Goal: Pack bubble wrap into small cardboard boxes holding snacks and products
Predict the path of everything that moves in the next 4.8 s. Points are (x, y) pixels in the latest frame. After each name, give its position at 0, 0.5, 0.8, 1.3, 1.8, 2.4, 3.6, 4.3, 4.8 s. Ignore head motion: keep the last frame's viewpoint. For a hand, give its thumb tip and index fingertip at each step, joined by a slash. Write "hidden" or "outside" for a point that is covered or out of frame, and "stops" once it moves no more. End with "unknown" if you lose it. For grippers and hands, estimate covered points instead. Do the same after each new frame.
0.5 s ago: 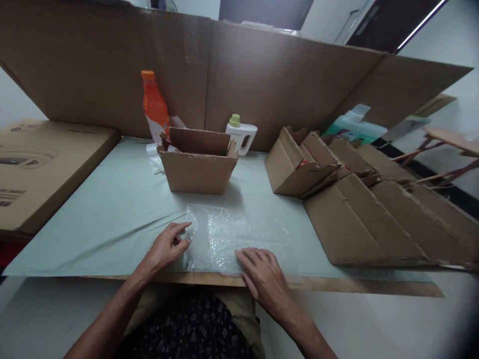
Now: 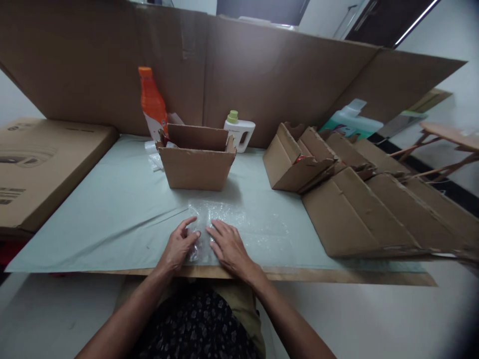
clear bubble wrap sheet: (238, 234) (224, 241) (219, 241) (219, 238) (221, 239) (197, 213) (198, 218) (204, 246) (203, 247)
left hand: (201, 230)/(198, 218) (172, 237)/(172, 225) (162, 253)/(172, 244) (169, 234)/(165, 239) (174, 227)/(170, 225) (156, 214)/(143, 224) (168, 230)/(171, 211) (160, 205)/(162, 204) (190, 233)/(202, 218)
right hand: (212, 240)/(205, 228) (291, 261)/(284, 245) (290, 284)/(275, 262) (285, 246)/(283, 250) (272, 244)/(273, 240) (239, 208)/(236, 205) (224, 230)/(225, 213) (241, 277)/(240, 245) (218, 297)/(208, 296)

